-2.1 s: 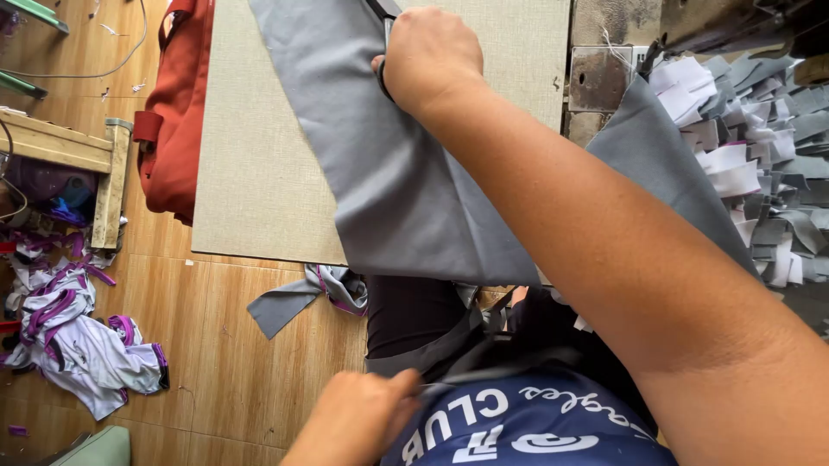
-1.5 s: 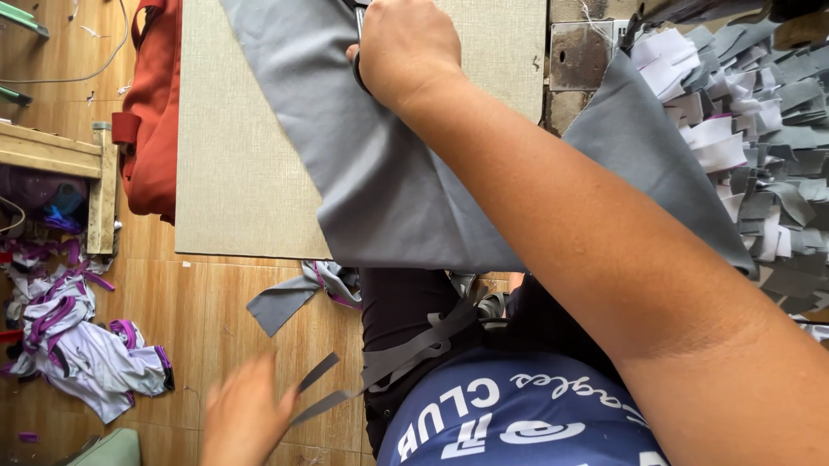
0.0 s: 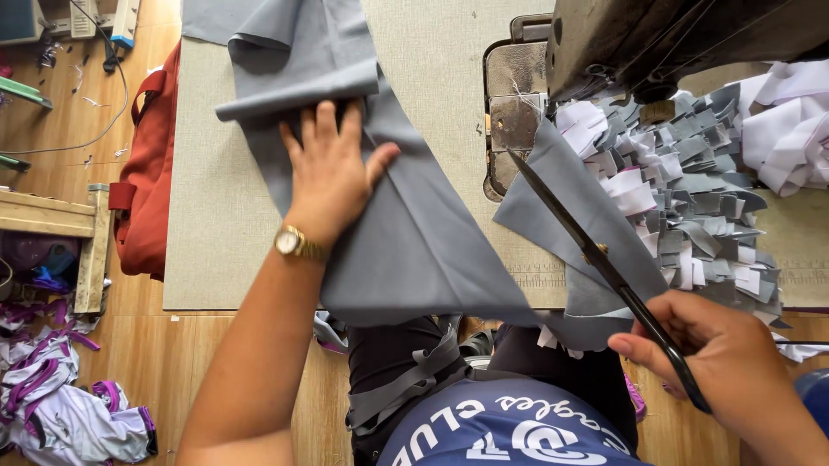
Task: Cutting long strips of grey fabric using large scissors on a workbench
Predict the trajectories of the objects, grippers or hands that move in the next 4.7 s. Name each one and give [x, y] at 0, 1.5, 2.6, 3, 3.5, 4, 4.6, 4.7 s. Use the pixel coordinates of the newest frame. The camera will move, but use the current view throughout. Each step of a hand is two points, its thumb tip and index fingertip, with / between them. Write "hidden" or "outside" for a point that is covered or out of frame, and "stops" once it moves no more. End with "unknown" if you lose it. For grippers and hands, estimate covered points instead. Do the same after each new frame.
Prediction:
large black scissors: [604, 265] [548, 323] [561, 341] [555, 336] [557, 339] [544, 330] [555, 335] [554, 333]
long grey fabric piece: [350, 168] [342, 176] [355, 184] stops
left hand: [394, 147]/[354, 102] [443, 252]/[401, 187] [473, 295]/[422, 222] [472, 298]/[422, 227] [439, 263]/[390, 201] [454, 286]/[403, 222] [483, 334]/[436, 265] [471, 318]/[432, 253]
right hand: [612, 345]/[636, 350] [568, 394]/[584, 393] [579, 412]/[591, 421] [563, 394]/[596, 403] [593, 419]/[575, 405] [570, 393]/[570, 397] [579, 410]/[581, 411] [576, 402]/[582, 410]

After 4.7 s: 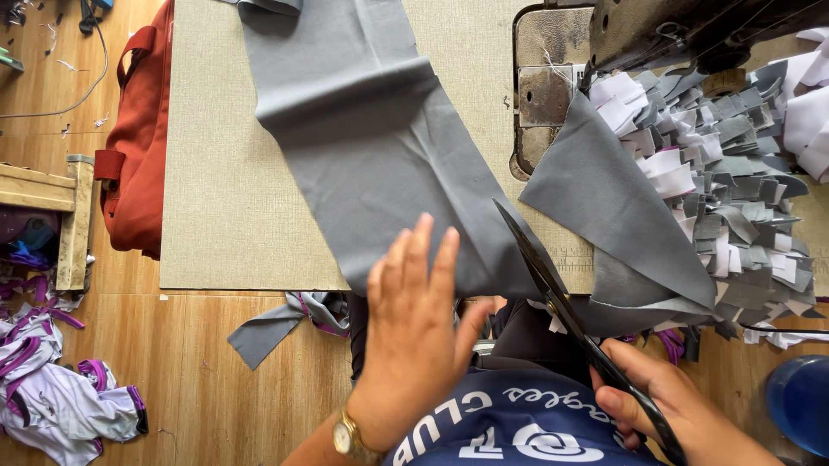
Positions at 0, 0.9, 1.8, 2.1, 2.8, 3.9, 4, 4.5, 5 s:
large black scissors: [570, 318] [569, 322] [567, 321] [568, 319] [555, 289] [486, 190] [487, 190] [483, 172] [476, 178]
long grey fabric piece: [378, 155] [379, 149] [370, 149] [372, 147] [364, 148] [356, 148] [354, 150] [353, 139] [348, 146]
left hand: [492, 303]/[453, 233] [468, 281]/[419, 221] [475, 272]/[420, 194] [507, 287]/[458, 210] [521, 329]/[534, 281] [538, 340]/[546, 286] [537, 344]/[548, 282] [515, 266]/[495, 197] [552, 323]/[527, 234]
right hand: [594, 389]/[597, 396] [587, 389]/[611, 398] [586, 388]/[602, 397] [585, 384]/[601, 394] [570, 345]/[601, 367] [481, 232]/[529, 256] [482, 228]/[535, 243] [480, 194]/[523, 240] [467, 211]/[522, 239]

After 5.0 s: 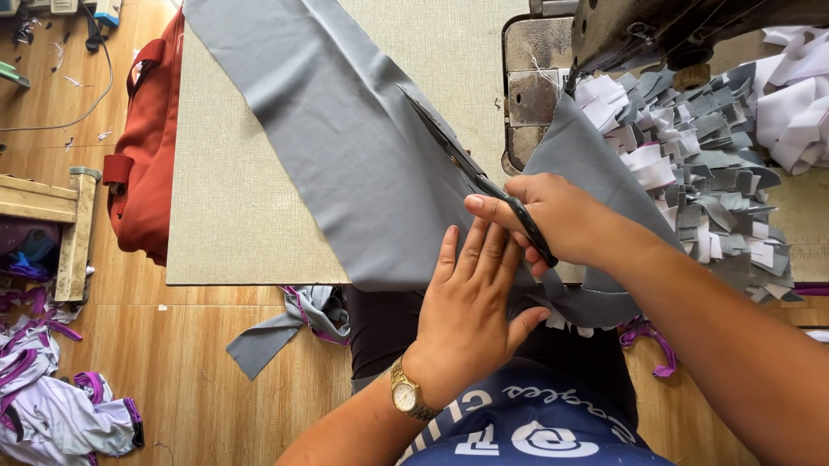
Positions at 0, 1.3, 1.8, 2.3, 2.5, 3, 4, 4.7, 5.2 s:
large black scissors: [474, 173] [436, 141] [422, 132] [414, 117] [410, 110] [399, 96] [368, 57] [336, 22] [335, 27]
narrow grey fabric strip: hidden [509, 249] [509, 249] [509, 249] [509, 249] [509, 249] [509, 249] [509, 249] [448, 313]
left hand: [549, 313]/[524, 227] [510, 260]/[485, 195] [524, 283]/[504, 210] [527, 291]/[510, 214] [489, 237]/[467, 180] [503, 252]/[484, 186] [501, 253]/[486, 186] [502, 253]/[494, 191] [485, 247]/[484, 226]
right hand: [466, 205]/[519, 230] [418, 165]/[463, 196] [404, 152]/[459, 180] [398, 141]/[454, 161] [385, 125]/[448, 164] [376, 115]/[433, 146] [344, 69]/[393, 98] [302, 35]/[354, 65] [315, 75]/[359, 56]

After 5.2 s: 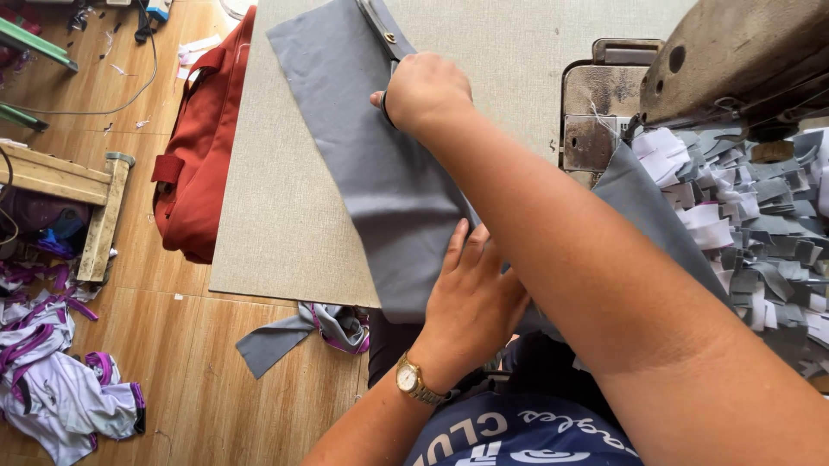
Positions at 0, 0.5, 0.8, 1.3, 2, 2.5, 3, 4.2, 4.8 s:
large black scissors: [395, 52] [401, 54] [398, 58] [406, 65] [623, 257] [622, 248] [615, 251] [597, 366] [592, 361]
long grey fabric piece: [389, 162] [391, 190] [391, 190] [414, 199] [411, 167] [416, 169] [411, 174] [398, 167] [407, 167]
narrow grey fabric strip: [494, 350] [454, 363] [399, 420] [414, 410] [448, 387] stops
left hand: [529, 284]/[530, 263] [422, 425]/[399, 423] [325, 442]/[282, 427] [501, 358]/[484, 282] [447, 74]/[416, 19] [460, 160]/[450, 138] [472, 192]/[451, 122] [491, 278]/[478, 206] [500, 295]/[463, 209]
right hand: [371, 96]/[414, 81] [369, 97]/[422, 81] [367, 96]/[410, 82] [387, 116]/[434, 100] [628, 323]/[675, 321] [631, 311]/[673, 313] [614, 315]/[653, 312] [621, 443]/[614, 436] [619, 445]/[624, 448]

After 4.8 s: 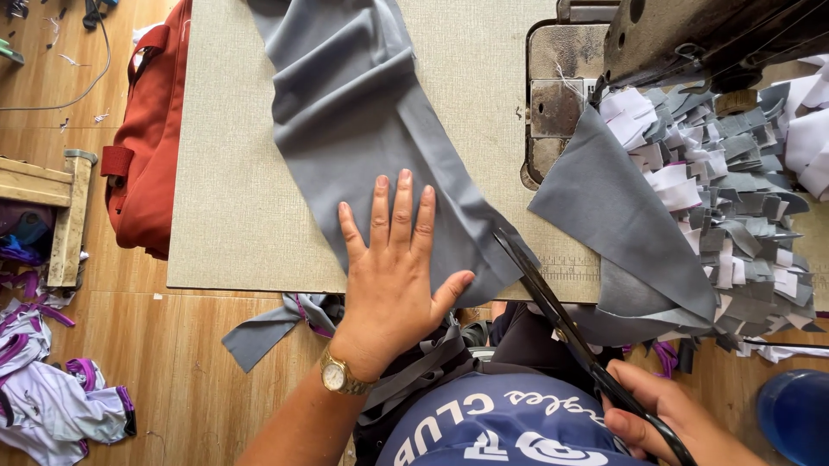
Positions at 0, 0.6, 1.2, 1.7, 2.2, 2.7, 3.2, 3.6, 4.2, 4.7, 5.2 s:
large black scissors: [570, 334] [584, 359] [565, 328] [580, 345] [568, 335] [575, 340] [564, 332] [554, 314] [555, 313] [554, 317] [554, 321]
left hand: [473, 275]/[429, 188] [480, 279]/[464, 200] [487, 285]/[437, 197] [477, 271]/[442, 202] [463, 253]/[416, 174] [474, 269]/[424, 189] [446, 227]/[394, 159] [453, 250]/[394, 183] [464, 280]/[408, 209] [448, 250]/[391, 179] [461, 281]/[403, 209]
right hand: [597, 415]/[603, 417] [611, 432]/[598, 416] [577, 388]/[617, 397] [627, 442]/[598, 413] [605, 413]/[594, 408] [604, 415]/[601, 412] [583, 398]/[604, 409] [567, 379]/[587, 388] [570, 379]/[588, 388] [567, 379]/[586, 392] [568, 382]/[605, 391]

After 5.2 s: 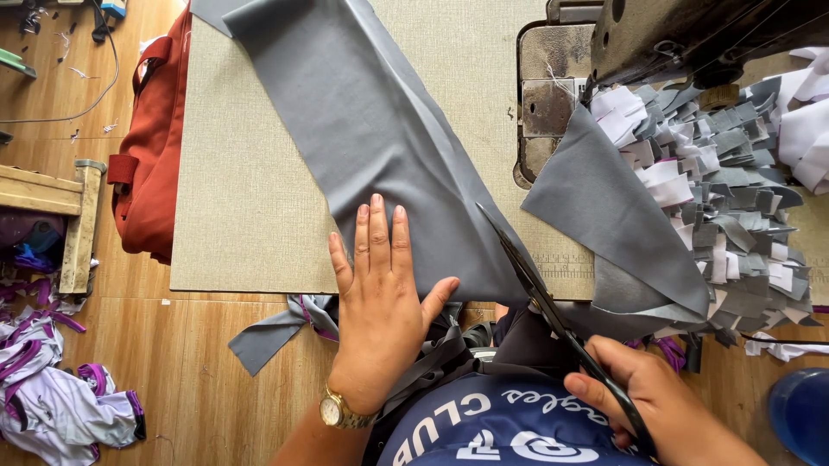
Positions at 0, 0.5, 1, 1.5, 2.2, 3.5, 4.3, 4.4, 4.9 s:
large black scissors: [552, 318] [543, 296] [531, 274] [518, 249] [475, 209] [405, 141] [401, 132] [405, 132] [398, 126]
long grey fabric piece: [369, 149] [362, 148] [355, 152] [353, 149] [348, 157] [344, 166] [342, 159] [343, 159] [346, 169]
left hand: [457, 280]/[398, 209] [462, 239]/[423, 170] [476, 258]/[423, 193] [542, 318]/[521, 252] [554, 356]/[540, 267] [563, 371]/[556, 275] [521, 273]/[481, 202] [527, 281]/[487, 207] [538, 297]/[504, 210]
right hand: [566, 379]/[603, 388] [553, 349]/[581, 367] [535, 328]/[573, 349] [528, 303]/[582, 316] [475, 249]/[533, 258] [398, 169]/[452, 184] [397, 157]/[458, 182] [398, 158]/[458, 177] [391, 155]/[444, 163]

